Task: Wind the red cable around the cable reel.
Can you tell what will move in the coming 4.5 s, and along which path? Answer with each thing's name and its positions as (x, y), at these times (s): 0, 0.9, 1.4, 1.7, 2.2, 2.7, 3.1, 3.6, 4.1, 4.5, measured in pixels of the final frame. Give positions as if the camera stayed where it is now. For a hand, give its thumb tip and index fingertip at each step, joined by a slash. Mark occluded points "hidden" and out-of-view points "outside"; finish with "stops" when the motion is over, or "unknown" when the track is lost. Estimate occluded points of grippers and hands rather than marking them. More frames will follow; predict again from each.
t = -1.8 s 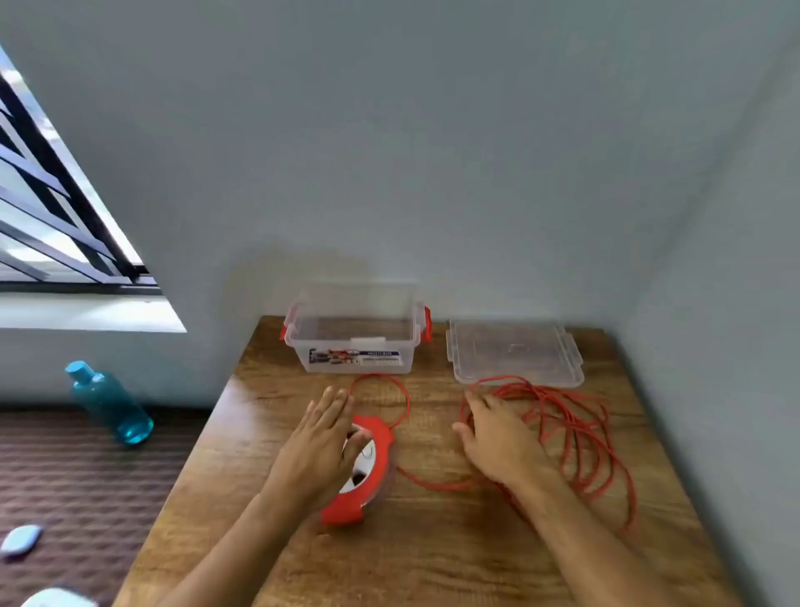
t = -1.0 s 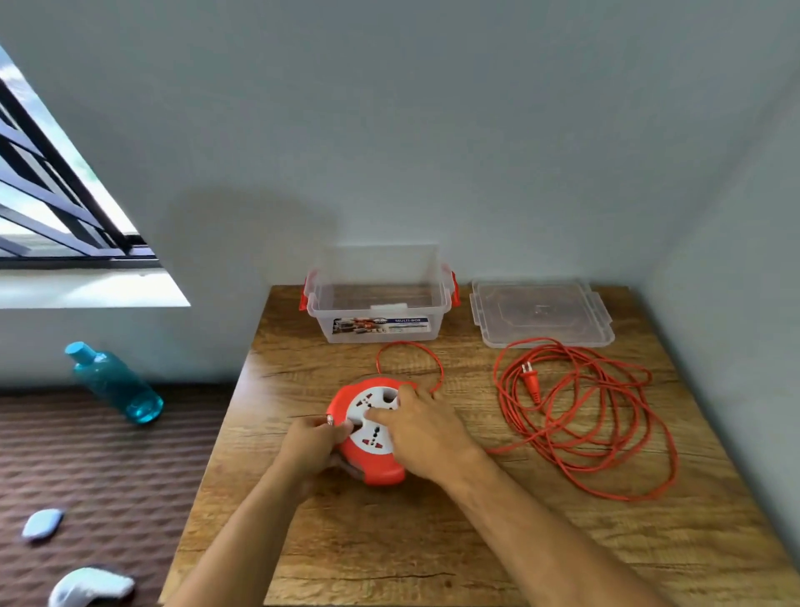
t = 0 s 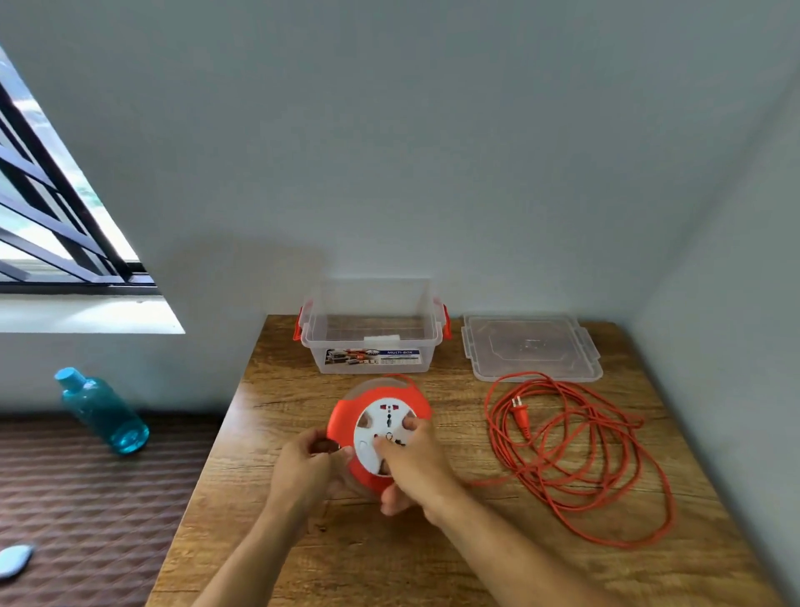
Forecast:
red and white cable reel: (381, 433) (398, 444) (389, 434) (391, 450) (395, 448) (408, 429) (396, 446) (416, 417) (403, 427) (409, 410)
left hand: (350, 454)/(348, 440) (375, 443)/(372, 429) (352, 427)/(361, 422) (358, 419)/(366, 421) (363, 421)/(371, 413) (374, 419)/(378, 411) (364, 406)/(375, 411) (389, 408)/(395, 393) (361, 397)/(375, 397) (377, 377)/(389, 373)
right hand: (381, 434)/(406, 417) (384, 430)/(414, 401) (429, 452)/(383, 428) (431, 467)/(380, 468) (425, 470)/(379, 452) (415, 409)/(429, 408) (441, 453)/(383, 464) (401, 406)/(432, 383) (445, 445)/(392, 445) (413, 426)/(386, 379)

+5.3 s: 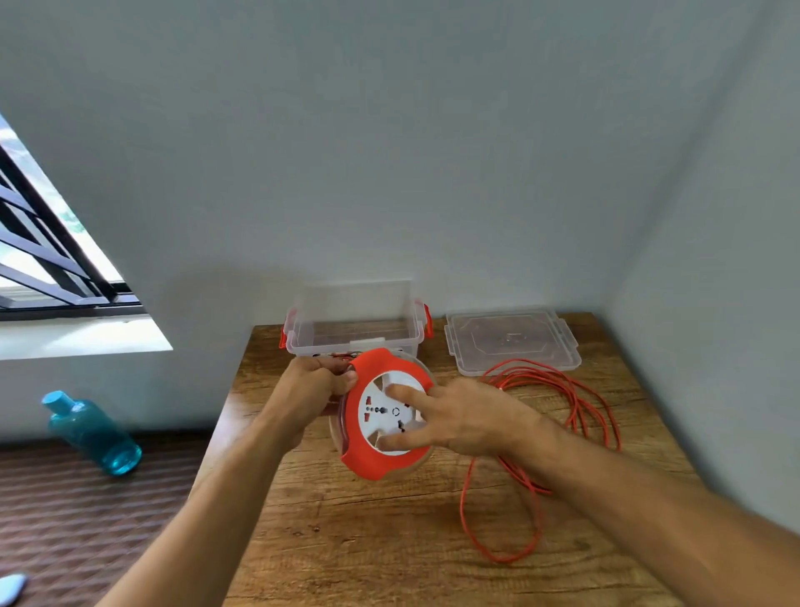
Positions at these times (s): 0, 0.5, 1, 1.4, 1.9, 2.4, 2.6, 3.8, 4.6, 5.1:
red and white cable reel: (385, 413) (403, 396) (384, 408) (382, 422) (391, 395) (383, 410) (386, 398) (379, 400) (377, 421) (373, 423)
left hand: (353, 375)/(366, 374) (379, 390)/(375, 368) (364, 366)/(362, 374) (375, 366)/(376, 375) (367, 371)/(369, 360) (372, 361)/(376, 365) (374, 353)/(377, 352) (368, 355)/(373, 353) (363, 370)/(365, 378) (357, 371)/(362, 379)
right hand: (427, 422)/(378, 431) (393, 389)/(418, 381) (431, 427)/(381, 408) (418, 437)/(369, 436) (395, 384)/(405, 387) (427, 426)/(375, 427) (407, 420)/(372, 391) (393, 428)/(364, 389) (435, 426)/(382, 435) (417, 450)/(367, 441)

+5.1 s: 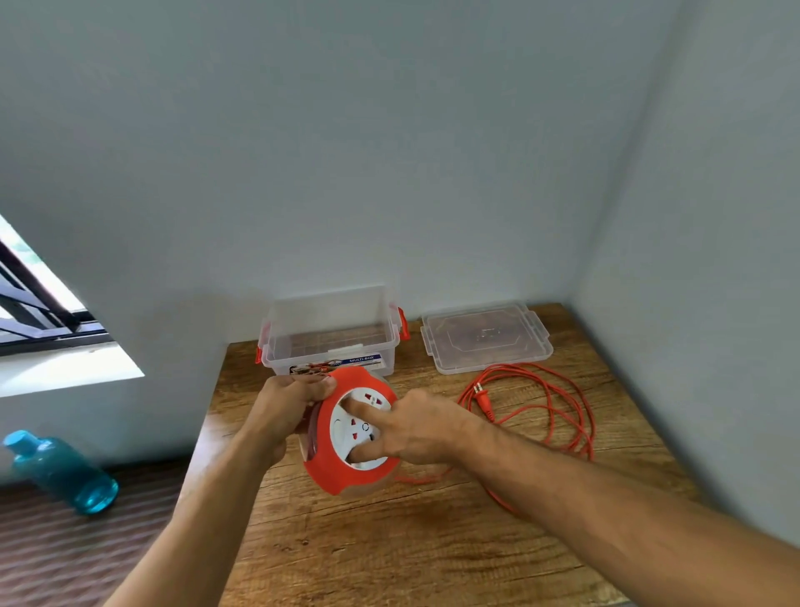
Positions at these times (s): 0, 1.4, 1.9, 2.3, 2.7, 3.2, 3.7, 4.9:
red and white cable reel: (354, 429) (379, 400) (380, 403) (375, 427) (374, 428) (383, 395) (375, 423) (378, 422)
red cable with plug: (535, 412) (535, 412) (535, 412) (535, 412) (535, 412) (535, 412) (535, 412) (504, 442)
left hand: (334, 379)/(339, 386) (350, 370)/(360, 369) (376, 385)/(370, 385) (358, 384)/(360, 398) (361, 385)/(367, 396) (358, 390)/(361, 373) (360, 380)/(364, 384) (367, 374)/(366, 390)
right hand: (399, 451)/(349, 447) (372, 410)/(378, 356) (382, 376)/(394, 390) (416, 434)/(373, 428) (399, 449)/(362, 428) (387, 380)/(389, 396) (412, 440)/(363, 432) (415, 423)/(370, 433)

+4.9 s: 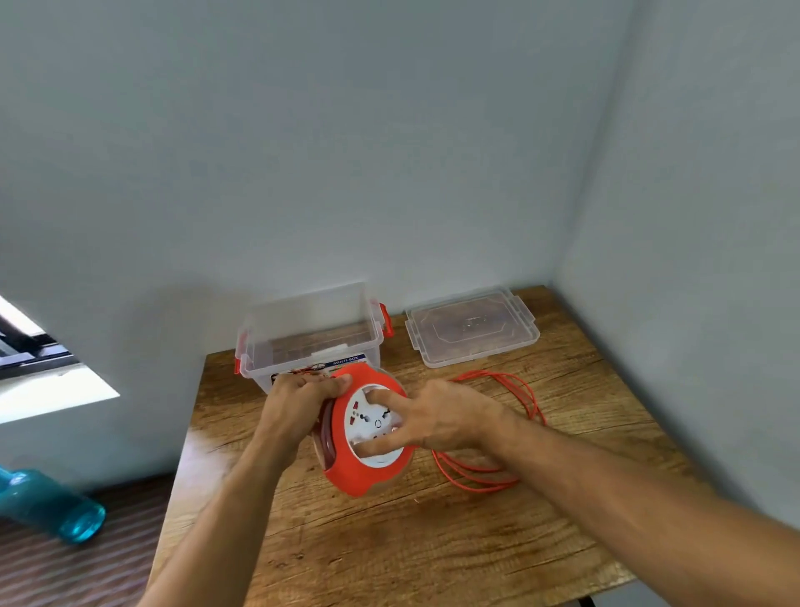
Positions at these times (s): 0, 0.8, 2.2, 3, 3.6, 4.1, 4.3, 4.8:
red and white cable reel: (365, 427) (362, 405) (360, 421) (369, 400) (356, 408) (356, 420) (360, 392) (355, 403)
red cable with plug: (492, 448) (445, 473) (453, 471) (485, 403) (463, 380) (448, 373) (463, 402) (437, 466)
left hand: (350, 378)/(350, 395) (331, 372)/(338, 378) (331, 376)/(331, 389) (355, 368)/(351, 355) (335, 366)/(331, 369) (357, 372)/(351, 377) (350, 352)/(344, 358) (342, 359)/(337, 365)
right hand: (405, 423)/(357, 439) (403, 411)/(360, 407) (410, 414)/(355, 443) (362, 374)/(373, 391) (394, 420)/(355, 405) (387, 431)/(345, 430) (355, 403)/(364, 355) (393, 403)/(349, 392)

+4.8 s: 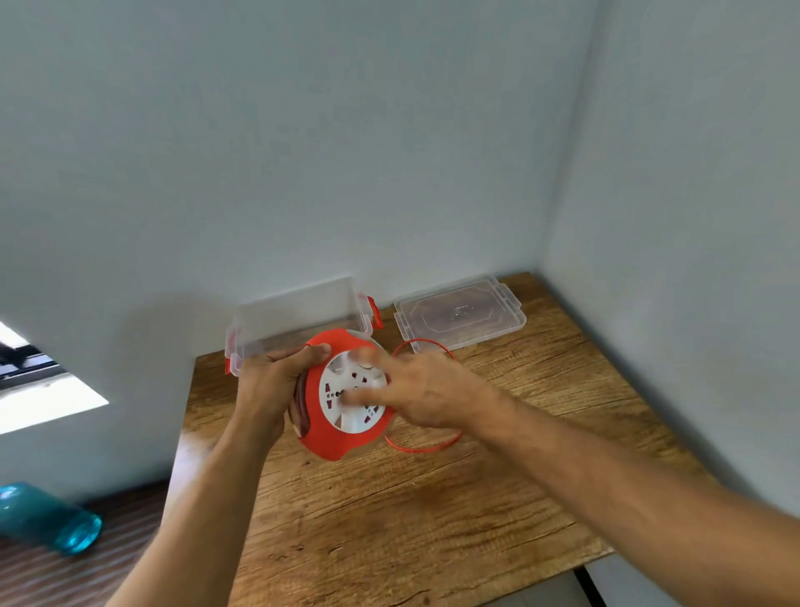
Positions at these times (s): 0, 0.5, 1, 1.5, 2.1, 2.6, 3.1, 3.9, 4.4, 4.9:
red and white cable reel: (346, 393) (348, 397) (351, 391) (352, 385) (341, 360) (349, 373) (349, 383) (351, 396) (350, 421) (356, 393)
red cable with plug: (425, 443) (444, 365) (497, 401) (481, 449) (405, 463) (439, 451) (436, 464) hidden hidden (425, 387)
left hand: (331, 351)/(326, 357) (342, 357)/(335, 357) (340, 351)/(330, 342) (342, 340)/(339, 342) (330, 324)/(319, 318) (333, 331)/(328, 333) (351, 340)/(342, 338) (343, 351)/(336, 355) (357, 377)/(350, 378) (343, 359)/(337, 352)
right hand: (384, 392)/(340, 383) (354, 419)/(334, 373) (371, 375)/(378, 365) (391, 376)/(347, 396) (334, 372)/(343, 325) (388, 379)/(350, 380) (370, 398)/(334, 381) (399, 401)/(352, 410) (393, 431)/(336, 437) (338, 409)/(361, 360)

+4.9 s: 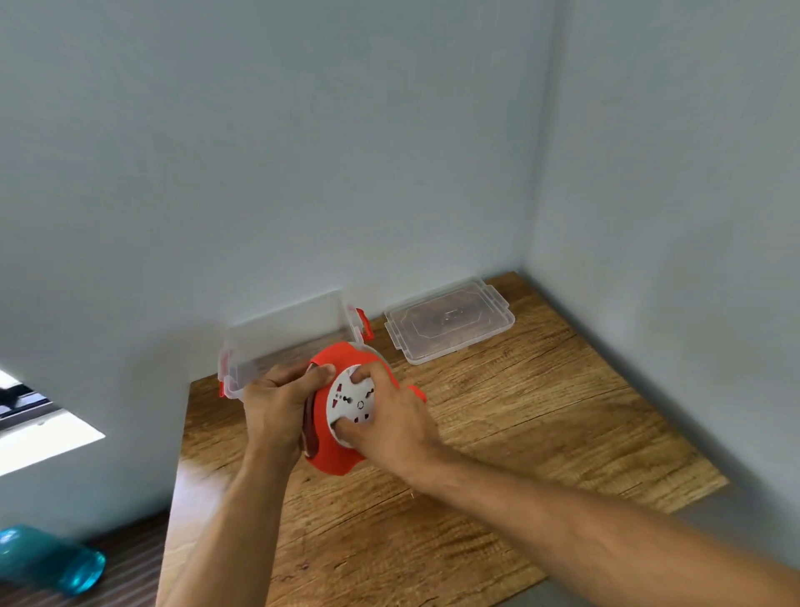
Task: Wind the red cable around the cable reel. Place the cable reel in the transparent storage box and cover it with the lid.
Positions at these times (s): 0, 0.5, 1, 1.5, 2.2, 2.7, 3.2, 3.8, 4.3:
red and white cable reel: (349, 405) (363, 432) (390, 464) (384, 465) (382, 481) (370, 480) (299, 354) (321, 392) (323, 388)
red cable with plug: (416, 393) hidden hidden hidden (446, 444) (459, 444) hidden hidden (393, 380)
transparent storage box with red latches: (294, 339) (294, 339) (294, 339) (279, 344) (328, 386) (334, 381) (351, 402) stops
left hand: (333, 372)/(327, 366) (332, 402)/(334, 406) (355, 434)/(361, 447) (359, 449)/(356, 455) (358, 473)/(357, 468) (345, 469)/(349, 453) (273, 350)/(265, 330) (298, 389)/(286, 349) (310, 384)/(294, 352)
right hand: (332, 423)/(351, 371) (380, 390)/(393, 370) (396, 435)/(409, 416) (335, 337)/(356, 332) (397, 373)/(398, 358) (399, 338)/(414, 366) (328, 337)/(328, 302) (350, 385)/(355, 373) (409, 305)/(404, 298)

